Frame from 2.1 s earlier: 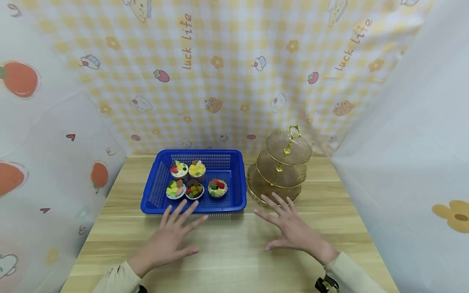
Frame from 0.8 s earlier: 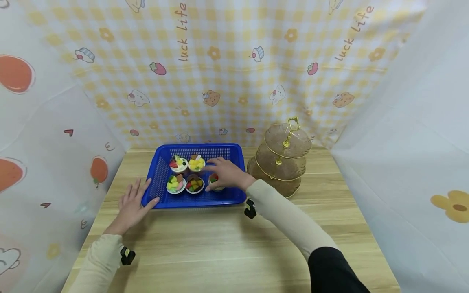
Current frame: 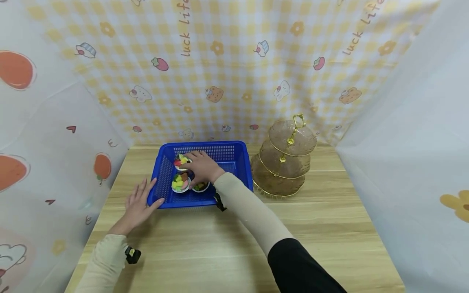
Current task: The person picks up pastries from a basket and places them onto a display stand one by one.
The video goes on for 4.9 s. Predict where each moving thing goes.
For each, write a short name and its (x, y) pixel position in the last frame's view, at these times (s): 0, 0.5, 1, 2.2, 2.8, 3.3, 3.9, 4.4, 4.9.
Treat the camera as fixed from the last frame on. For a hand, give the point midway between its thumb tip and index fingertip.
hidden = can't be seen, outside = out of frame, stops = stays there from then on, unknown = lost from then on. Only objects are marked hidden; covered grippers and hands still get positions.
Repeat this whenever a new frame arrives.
cupcake with yellow, green and pink toppings: (180, 184) (180, 184) (180, 184) (181, 184) (179, 173) (189, 164) (214, 154) (244, 145) (268, 138)
right hand: (179, 179) (175, 182) (175, 185) (182, 188) (178, 176) (190, 165) (211, 157) (242, 147) (265, 142)

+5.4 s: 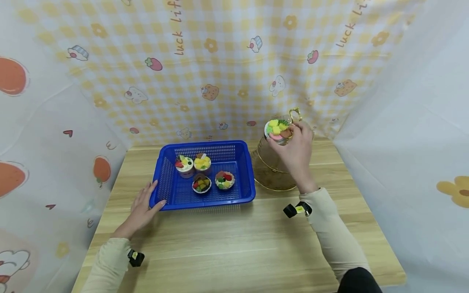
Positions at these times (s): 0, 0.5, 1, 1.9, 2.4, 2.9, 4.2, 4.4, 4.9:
right hand: (276, 135) (277, 131) (276, 130) (260, 139) (209, 162) (199, 182) stops

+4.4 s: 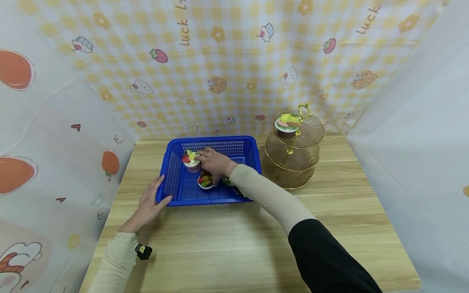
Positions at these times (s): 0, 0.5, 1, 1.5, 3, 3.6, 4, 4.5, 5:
chocolate cupcake with fruit topping: (206, 180) (206, 180) (206, 182) (205, 181) (219, 158) (276, 158) (307, 148) (322, 135) (319, 126)
right hand: (205, 179) (204, 179) (203, 180) (204, 181) (219, 158) (277, 159) (307, 152) (322, 137) (321, 128)

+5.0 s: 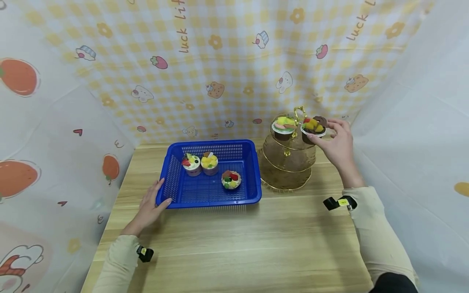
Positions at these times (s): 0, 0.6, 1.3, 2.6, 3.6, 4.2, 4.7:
right hand: (315, 129) (311, 130) (311, 131) (258, 161) (228, 183) (225, 183) (223, 182)

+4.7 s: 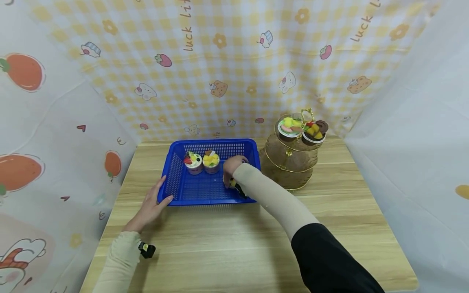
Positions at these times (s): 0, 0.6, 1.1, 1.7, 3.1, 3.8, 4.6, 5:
cupcake with red and green fruit: (232, 180) (231, 178) (229, 171) (238, 162) (295, 162) (289, 161) (286, 158) (280, 153)
right hand: (225, 181) (228, 180) (227, 171) (239, 165) (289, 168) (290, 162) (286, 158) (278, 151)

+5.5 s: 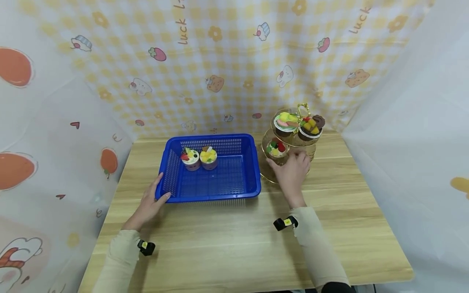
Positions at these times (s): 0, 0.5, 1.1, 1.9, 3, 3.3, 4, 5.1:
cupcake with yellow mango topping: (209, 157) (209, 157) (209, 157) (208, 157) (207, 149) (210, 146) (244, 147) (305, 161)
right hand: (274, 156) (232, 152) (210, 155) (207, 157) (204, 149) (208, 146) (242, 148) (307, 163)

